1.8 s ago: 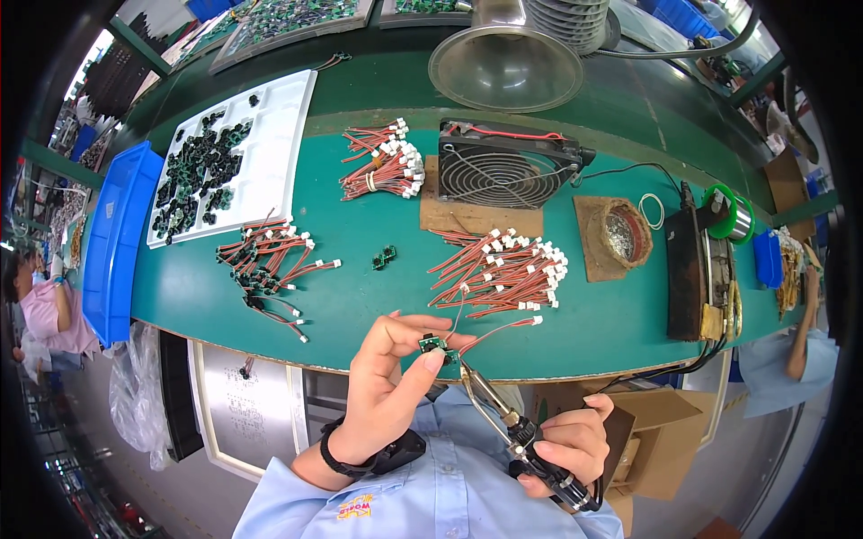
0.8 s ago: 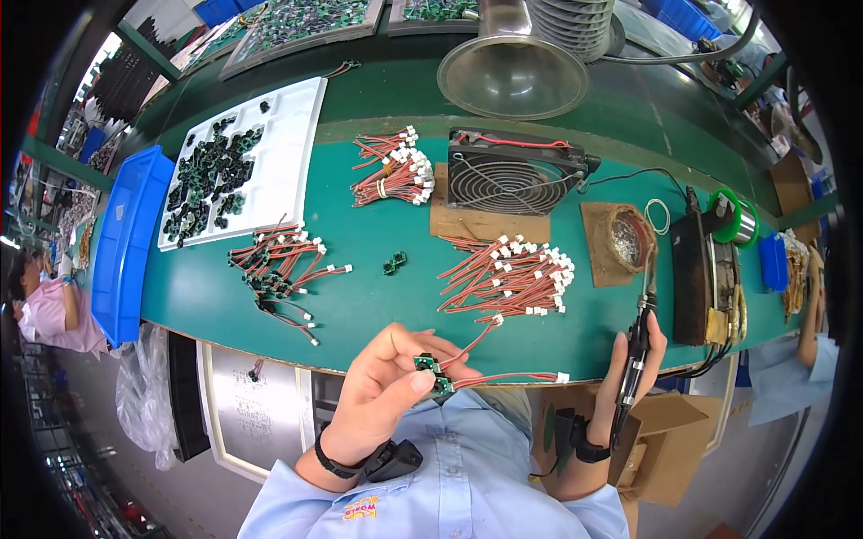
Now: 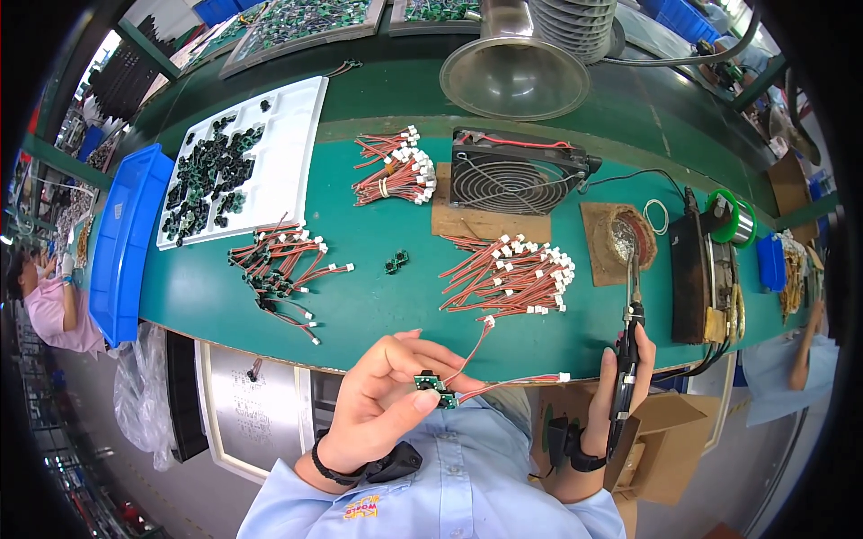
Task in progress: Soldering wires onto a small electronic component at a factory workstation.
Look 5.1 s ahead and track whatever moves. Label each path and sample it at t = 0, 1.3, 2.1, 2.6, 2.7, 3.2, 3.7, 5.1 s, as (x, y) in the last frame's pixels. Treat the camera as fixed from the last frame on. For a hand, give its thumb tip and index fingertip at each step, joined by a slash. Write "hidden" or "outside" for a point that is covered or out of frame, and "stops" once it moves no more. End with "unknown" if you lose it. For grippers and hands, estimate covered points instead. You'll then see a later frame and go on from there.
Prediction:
black soldering iron with solder feed tube: (628, 348) (583, 331) (577, 322) (599, 322) (598, 318) (585, 336) (526, 353) (536, 325)
small green circuit board with two leads: (437, 389) (263, 319) stops
small green circuit board: (396, 261) (395, 261) (429, 319) stops
loose bunch of red-black wires with white plugs: (511, 276) (511, 276) (511, 276) (526, 282) (530, 286) (527, 318) stops
left hand: (433, 397)/(421, 378) (384, 281)/(386, 260) (421, 407)/(430, 341) (510, 325)/(515, 251) (504, 326)/(520, 264) (485, 361)/(522, 321) (438, 372)/(438, 356) (411, 332)/(405, 320)
right hand: (612, 353)/(637, 325) (552, 358)/(563, 341) (535, 351)/(548, 341) (562, 342)/(585, 341) (561, 342)/(585, 340) (547, 360)/(572, 357) (503, 390)/(512, 382) (500, 376)/(528, 360)

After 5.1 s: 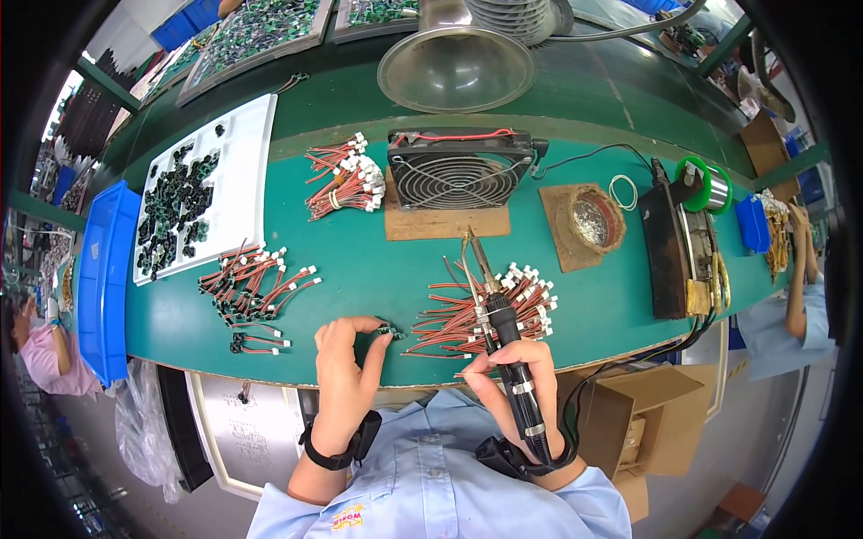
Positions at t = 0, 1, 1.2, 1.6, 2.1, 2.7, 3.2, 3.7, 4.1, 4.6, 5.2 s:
black soldering iron with solder feed tube: (502, 321) (475, 340) (472, 340) (468, 340) (467, 338) (465, 340) (467, 337) (465, 339) (467, 337) (497, 325) (557, 347)
small green circuit board: (390, 329) (424, 410) (424, 412) (425, 412) (426, 412) (426, 412) (429, 413) (427, 415) (430, 410) (438, 393) (415, 355)
red-black wire with white plug: (438, 356) (439, 411) (439, 413) (439, 413) (441, 413) (442, 413) (444, 414) (444, 414) (446, 412) (459, 386) (452, 337)
left hand: (381, 340)/(372, 329) (408, 403)/(417, 385) (408, 403)/(416, 384) (410, 404)/(416, 388) (412, 403)/(414, 387) (413, 404)/(411, 388) (412, 407)/(415, 390) (412, 407)/(410, 390) (415, 406)/(419, 389) (432, 399)/(428, 381) (414, 359)/(401, 350)
right hand: (472, 376)/(497, 358) (437, 412)/(465, 394) (435, 412)/(463, 396) (432, 415)/(468, 397) (432, 413)/(466, 395) (432, 415)/(466, 396) (432, 414)/(468, 390) (433, 417)/(468, 392) (436, 414)/(469, 391) (457, 397)/(479, 370) (515, 420)/(556, 367)

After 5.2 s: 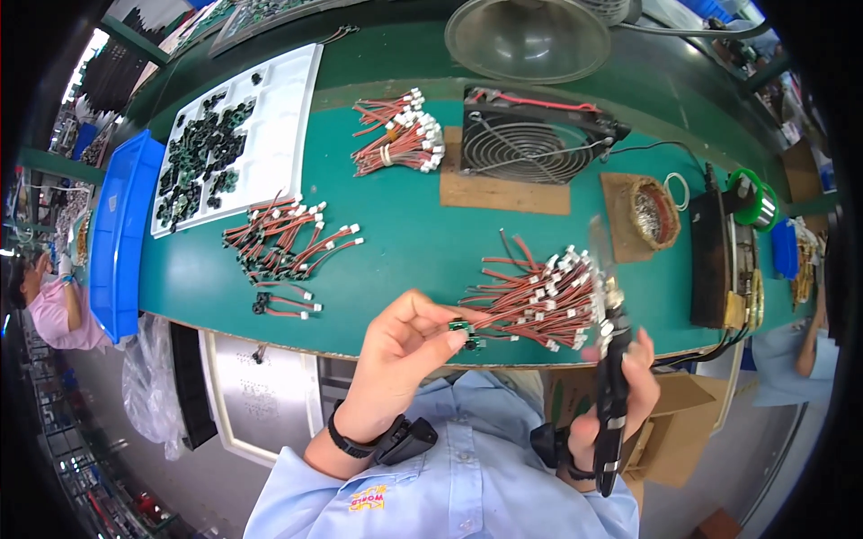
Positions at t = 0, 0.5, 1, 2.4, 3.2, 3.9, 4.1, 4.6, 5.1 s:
black soldering iron with solder feed tube: (614, 340) (544, 411) (544, 410) (547, 408) (636, 376) (659, 327) (640, 325) (482, 316) (539, 310)
small green circuit board: (467, 334) (463, 327) (468, 331) (472, 331) (470, 340) (467, 376) (429, 335) (361, 328) (384, 330)
red-black wire with white plug: (506, 317) (498, 307) (501, 311) (505, 309) (510, 316) (535, 367) (479, 316) (398, 285) (420, 286)
left hand: (461, 337)/(448, 326) (461, 334)/(445, 321) (465, 339)/(449, 326) (467, 339)/(455, 327) (463, 342)/(448, 330) (453, 376)/(445, 354) (424, 341)/(412, 327) (350, 331)/(340, 320) (373, 331)/(362, 317)
right hand: (562, 413)/(609, 361) (524, 449)/(550, 422) (524, 450)/(549, 420) (526, 447)/(552, 418) (618, 403)/(649, 370) (641, 325)/(669, 301) (615, 360)/(640, 336) (480, 356)/(469, 343) (491, 354)/(508, 344)

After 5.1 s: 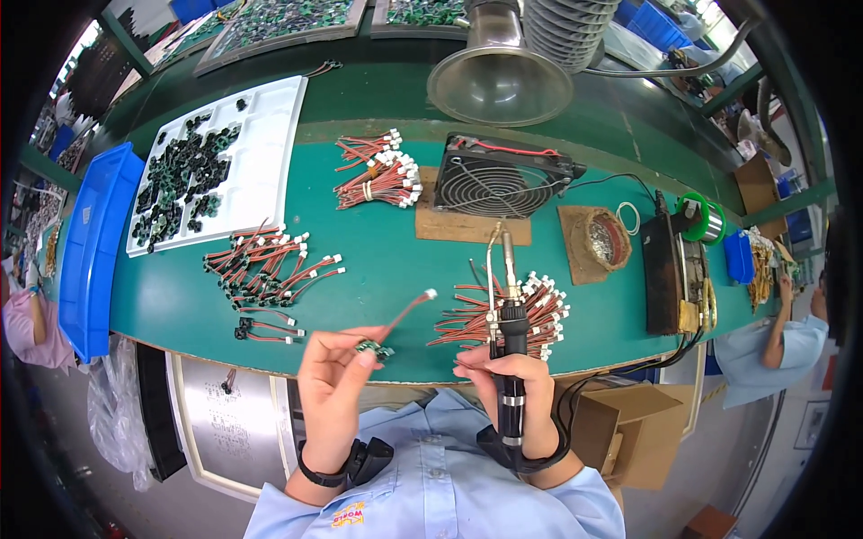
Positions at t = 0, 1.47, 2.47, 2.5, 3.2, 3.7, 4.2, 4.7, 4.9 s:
small green circuit board: (374, 350) (466, 379) (462, 379) (463, 379) (462, 380) (463, 379) (462, 381) stops
red-black wire with white plug: (406, 310) (489, 364) (476, 374) (477, 374) (472, 377) (473, 377) (472, 379) (475, 382) (479, 384)
red-black wire with white plug: (465, 364) (497, 397) stops
left hand: (364, 352)/(353, 339) (454, 366)/(473, 352) (452, 370)/(463, 350) (451, 371)/(463, 351) (449, 373)/(459, 355) (450, 374)/(459, 354) (452, 379)/(455, 360) (455, 384)/(459, 360) (459, 387)/(464, 366)
right hand: (471, 370)/(488, 358) (481, 399)/(520, 370) (480, 401)/(519, 374) (480, 401)/(519, 374) (482, 401)/(520, 369) (486, 401)/(523, 368) (484, 403)/(523, 365) (488, 401)/(520, 369) (492, 404)/(530, 370)

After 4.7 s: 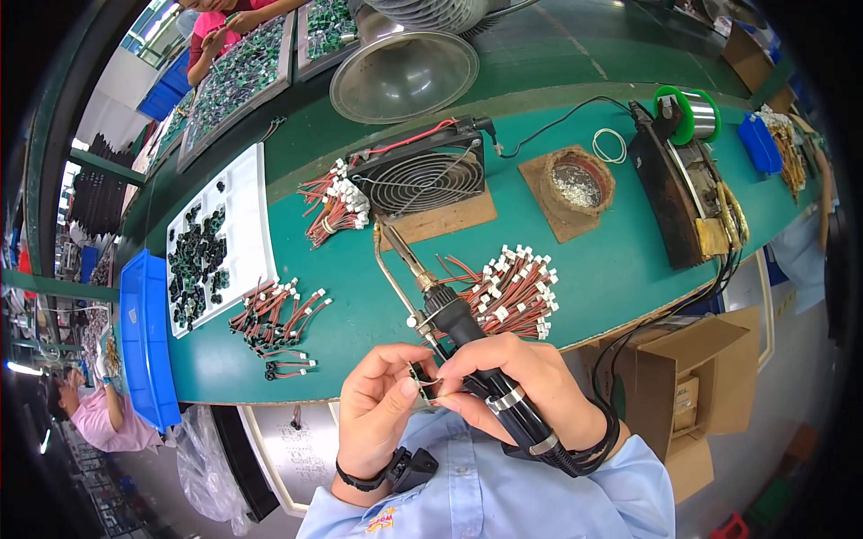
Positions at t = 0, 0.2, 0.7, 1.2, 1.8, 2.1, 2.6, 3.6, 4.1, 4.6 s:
black soldering iron with solder feed tube: (453, 318) (466, 315) (545, 274) (524, 383) (524, 385) (526, 384) (522, 381) (628, 329) (634, 323) (592, 311)
small green circuit board: (421, 383) (428, 386) (408, 372) (386, 331) (400, 331) (405, 332) (405, 332) (396, 358) (270, 355) (296, 348)
red-black wire with white plug: (436, 381) (444, 382) (439, 338) (400, 297) (411, 296) (413, 296) (412, 297) (423, 322) (300, 319) (288, 309)
red-black wire with white plug: (438, 399) (448, 398) (472, 354) (435, 310) (445, 309) (449, 310) (450, 310) (458, 342) (311, 323) (311, 327)
left hand: (410, 387)/(418, 362) (418, 389)/(427, 367) (399, 366)/(402, 361) (381, 333)/(381, 328) (393, 334)/(392, 330) (398, 334)/(396, 331) (401, 335)/(391, 337) (386, 356)/(385, 350) (270, 357)/(270, 355) (280, 392)/(267, 378)
right hand: (446, 400)/(453, 365) (452, 402)/(467, 365) (492, 358)/(513, 309) (499, 429)/(506, 390) (502, 427)/(505, 397) (505, 424)/(509, 394) (500, 430)/(508, 391) (589, 388)/(610, 339) (603, 363)/(621, 325) (550, 357)/(562, 327)

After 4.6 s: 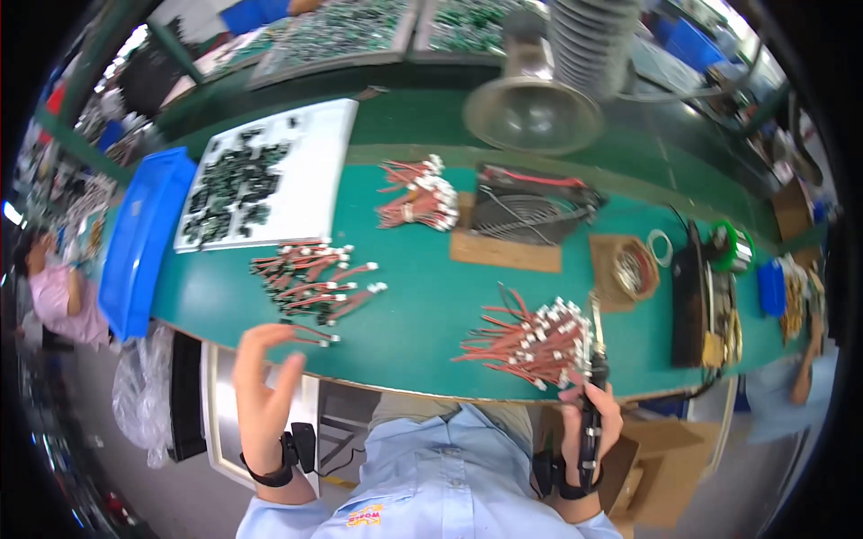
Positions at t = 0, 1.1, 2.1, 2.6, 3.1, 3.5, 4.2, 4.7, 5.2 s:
black soldering iron with solder feed tube: (597, 380) (713, 286) stops
handful of small green-black circuit boards: (247, 167) (247, 167) (244, 161) (254, 156) (250, 157) (230, 160) (351, 296) (439, 288) (426, 293)
left hand: (301, 356)/(289, 336) (184, 197)/(182, 192) (269, 170)/(250, 156) (272, 161)/(255, 153) (268, 158)/(259, 153) (244, 157)/(237, 157) (363, 278)/(363, 291) (462, 303)/(443, 275) (356, 342)/(323, 256)
right hand: (565, 407)/(587, 384) (739, 344)/(723, 328) (725, 325)/(713, 302) (731, 339)/(723, 331) (723, 347)/(718, 338) (721, 344)/(712, 341) (690, 355)/(683, 356) (651, 386)/(645, 391) (636, 382)/(629, 387)

